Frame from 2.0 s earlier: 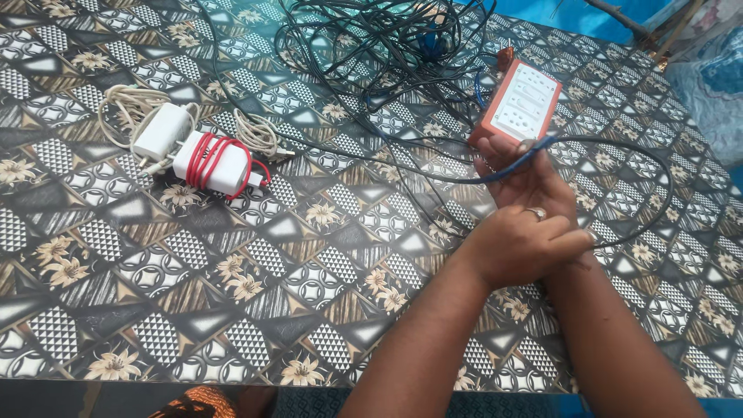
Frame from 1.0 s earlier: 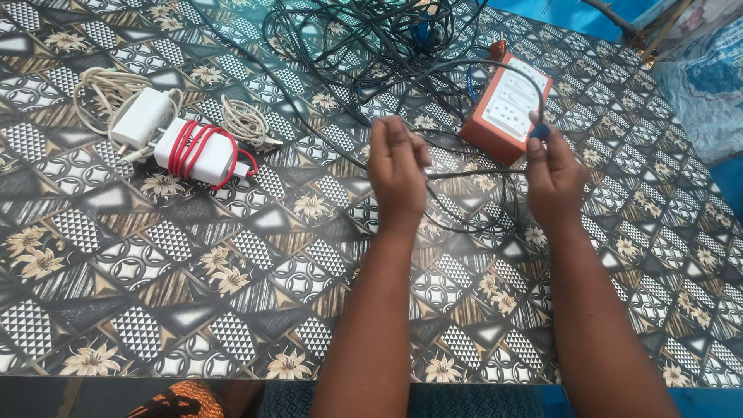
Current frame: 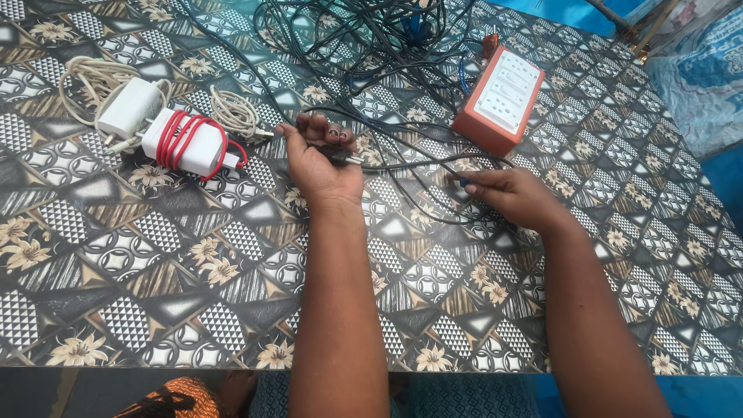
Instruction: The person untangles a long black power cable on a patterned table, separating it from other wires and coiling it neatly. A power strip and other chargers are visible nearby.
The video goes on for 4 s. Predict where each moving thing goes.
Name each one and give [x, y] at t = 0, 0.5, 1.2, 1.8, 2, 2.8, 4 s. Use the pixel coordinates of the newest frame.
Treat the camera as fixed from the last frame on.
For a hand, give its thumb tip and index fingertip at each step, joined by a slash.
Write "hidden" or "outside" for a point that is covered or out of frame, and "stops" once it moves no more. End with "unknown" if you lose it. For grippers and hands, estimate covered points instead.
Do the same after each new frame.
left hand: [276, 126]/[304, 119] [280, 114]/[303, 93] [280, 115]/[305, 92] [280, 114]/[307, 90] [283, 112]/[307, 90] [282, 109]/[308, 89] [284, 113]/[305, 95]
right hand: [468, 192]/[459, 178] [466, 211]/[459, 191] [473, 183]/[474, 171] [483, 164]/[486, 163] [483, 166]/[486, 165] [484, 165]/[480, 175] [483, 186]/[481, 171]

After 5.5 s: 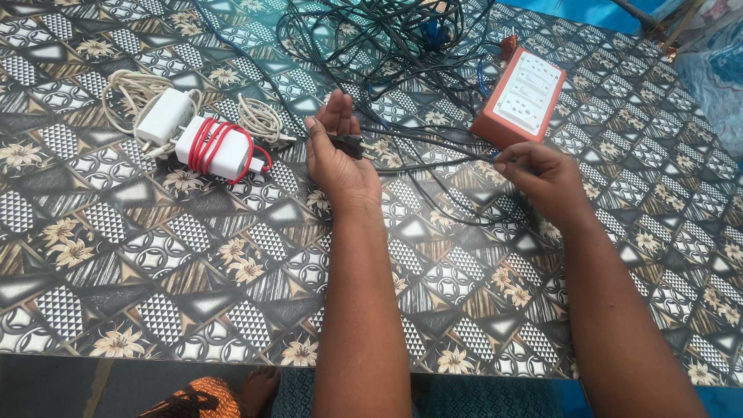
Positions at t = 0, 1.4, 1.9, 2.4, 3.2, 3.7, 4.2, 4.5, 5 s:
left hand: [306, 120]/[325, 103] [306, 119]/[326, 103] [305, 119]/[325, 102] [310, 115]/[330, 101] [315, 111]/[330, 94] [327, 105]/[326, 85] [342, 105]/[334, 80] [357, 104]/[342, 79] [365, 104]/[345, 76]
right hand: [502, 169]/[500, 159] [497, 173]/[495, 167] [498, 178]/[492, 176] [498, 186]/[488, 190] [491, 188]/[477, 160] [485, 183]/[482, 172] [483, 184]/[483, 180] [481, 185]/[482, 182] [477, 189]/[495, 177]

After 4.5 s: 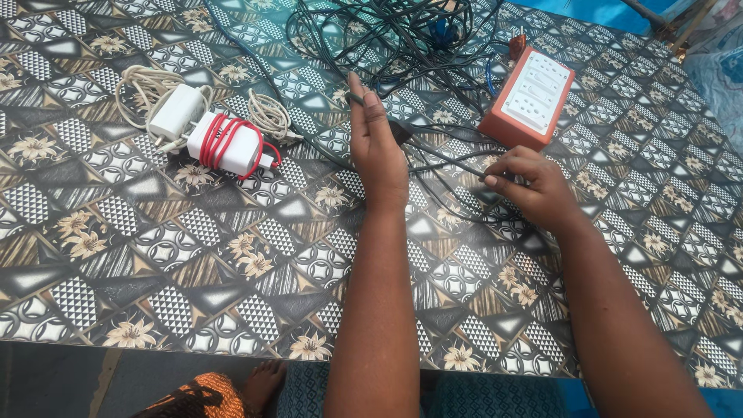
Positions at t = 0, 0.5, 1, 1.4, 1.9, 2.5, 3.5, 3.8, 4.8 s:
long black power cable: [427, 149] [430, 151] [432, 149] [444, 151] [465, 154] [494, 157] [517, 168] [521, 176] [526, 154]
left hand: [366, 98]/[350, 73] [373, 99]/[354, 71] [382, 96]/[359, 69] [413, 104]/[386, 80] [455, 130]/[445, 127] [469, 163]/[477, 161] [512, 178]/[503, 181] [526, 181]/[501, 195] [525, 155]/[518, 192]
right hand: [488, 182]/[489, 179] [484, 187]/[502, 175] [489, 183]/[494, 175] [506, 164]/[506, 162] [530, 148]/[529, 148] [573, 134]/[563, 140] [604, 127]/[580, 138] [599, 128]/[575, 140] [538, 137]/[541, 117]

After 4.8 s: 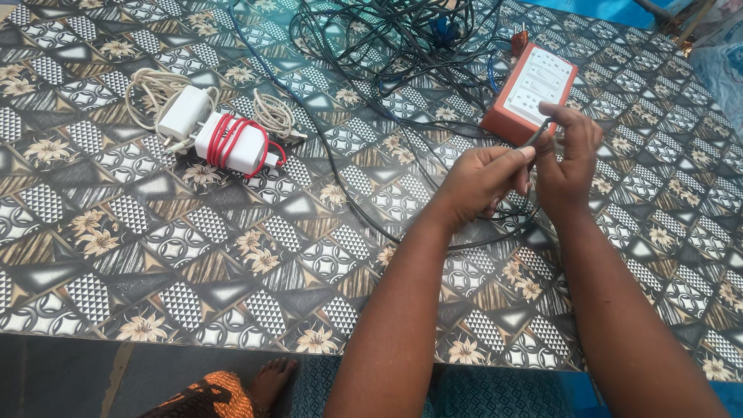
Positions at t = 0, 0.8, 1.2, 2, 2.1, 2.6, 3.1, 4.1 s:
long black power cable: [528, 149] [521, 138] [520, 139] [510, 140] [508, 140] [492, 140] [477, 147] [474, 131]
left hand: [526, 149]/[520, 186] [510, 138]/[509, 177] [507, 136]/[509, 175] [492, 128]/[496, 167] [490, 127]/[494, 166] [473, 118]/[491, 152] [454, 109]/[495, 116] [500, 127]/[495, 105]
right hand: [540, 131]/[542, 111] [529, 133]/[539, 129] [536, 132]/[533, 131] [527, 136]/[521, 137] [523, 137]/[515, 138] [505, 147]/[495, 146] [498, 158]/[498, 143] [489, 177]/[482, 148]

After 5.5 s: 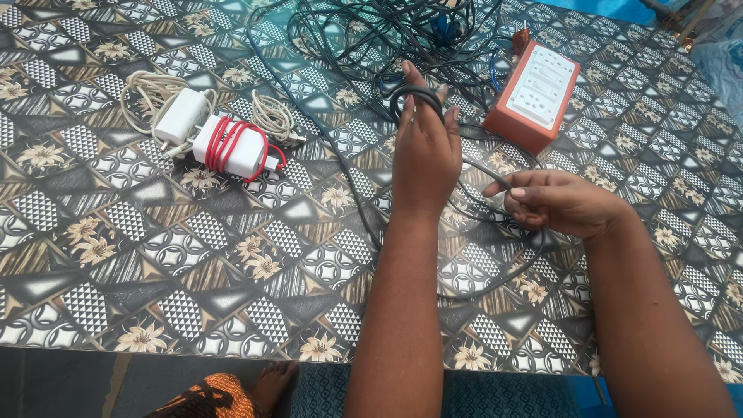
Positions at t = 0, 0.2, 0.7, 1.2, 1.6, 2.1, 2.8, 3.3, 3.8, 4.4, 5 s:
long black power cable: [427, 110] [428, 111] [435, 115] [457, 118] [482, 132] [538, 190] [495, 143] [426, 129] [389, 130] [394, 125] [403, 124]
left hand: [452, 108]/[406, 66] [453, 106]/[408, 64] [459, 124]/[424, 87] [483, 135]/[468, 134] [528, 151]/[491, 163] [567, 208]/[545, 227] [500, 120]/[515, 147] [397, 95]/[439, 87] [356, 96]/[373, 74] [368, 92]/[393, 90] [403, 93]/[413, 111]
right hand: [516, 192]/[492, 191] [520, 169]/[502, 172] [529, 140]/[536, 139] [554, 133]/[560, 136] [572, 135]/[580, 138] [591, 130]/[592, 137] [536, 141]/[534, 108] [502, 162]/[491, 145] [492, 184]/[473, 173] [507, 179]/[490, 164] [507, 166]/[497, 156]

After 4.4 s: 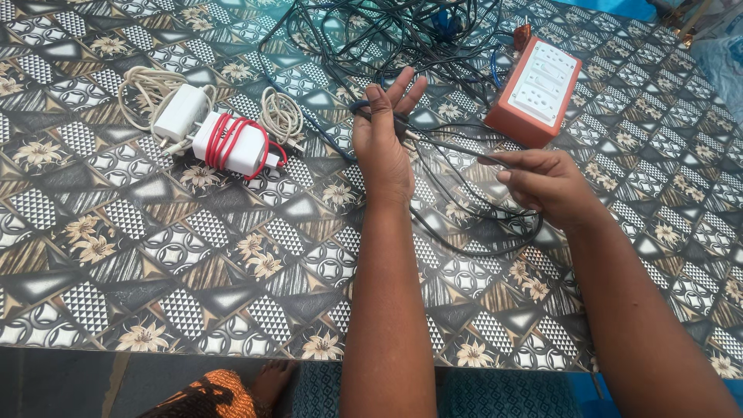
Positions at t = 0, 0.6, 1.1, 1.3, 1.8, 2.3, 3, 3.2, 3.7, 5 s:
long black power cable: [392, 122] [402, 120] [433, 121] [446, 123] [463, 127] [499, 159] [464, 131] [440, 124] [437, 120] [426, 116]
left hand: [366, 88]/[391, 86] [401, 89]/[412, 107] [486, 137]/[413, 99] [498, 156]/[428, 99] [510, 154]/[470, 147] [528, 174]/[495, 192] [459, 107]/[503, 141] [430, 93]/[485, 116] [419, 93]/[479, 100] [446, 100]/[434, 105]
right hand: [506, 177]/[489, 161] [507, 163]/[496, 153] [507, 154]/[508, 144] [516, 148]/[518, 139] [526, 145]/[536, 141] [531, 145]/[550, 144] [525, 148]/[516, 125] [521, 142]/[509, 131] [549, 123]/[549, 105] [491, 185]/[480, 169]

